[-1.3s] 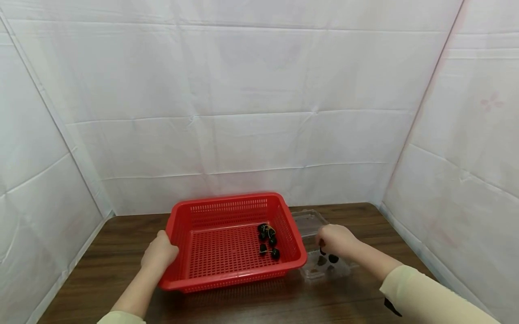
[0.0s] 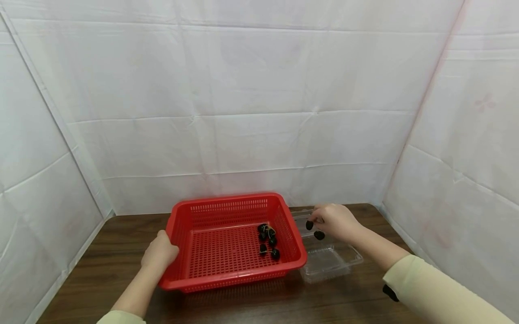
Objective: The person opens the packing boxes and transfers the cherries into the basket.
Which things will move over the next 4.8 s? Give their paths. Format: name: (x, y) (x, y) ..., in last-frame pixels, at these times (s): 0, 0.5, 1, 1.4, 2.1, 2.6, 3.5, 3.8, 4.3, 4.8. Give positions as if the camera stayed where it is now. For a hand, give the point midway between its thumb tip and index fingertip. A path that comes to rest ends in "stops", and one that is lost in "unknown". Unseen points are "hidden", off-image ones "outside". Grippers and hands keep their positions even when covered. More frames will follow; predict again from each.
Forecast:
pair of dark cherries with stems: (315, 230) (305, 225) (292, 223) (283, 228) (278, 242) (274, 249) (270, 259) (268, 257) (269, 251) (269, 250)
right hand: (313, 221) (308, 217) (302, 217) (293, 221) (282, 232) (277, 240) (274, 247) (273, 243) (275, 237) (278, 239)

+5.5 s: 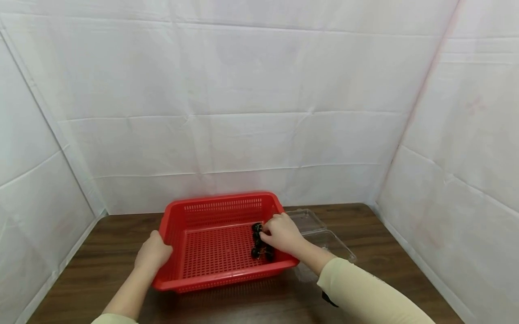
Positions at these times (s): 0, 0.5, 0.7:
right hand: (268, 234) (269, 218) (272, 212)

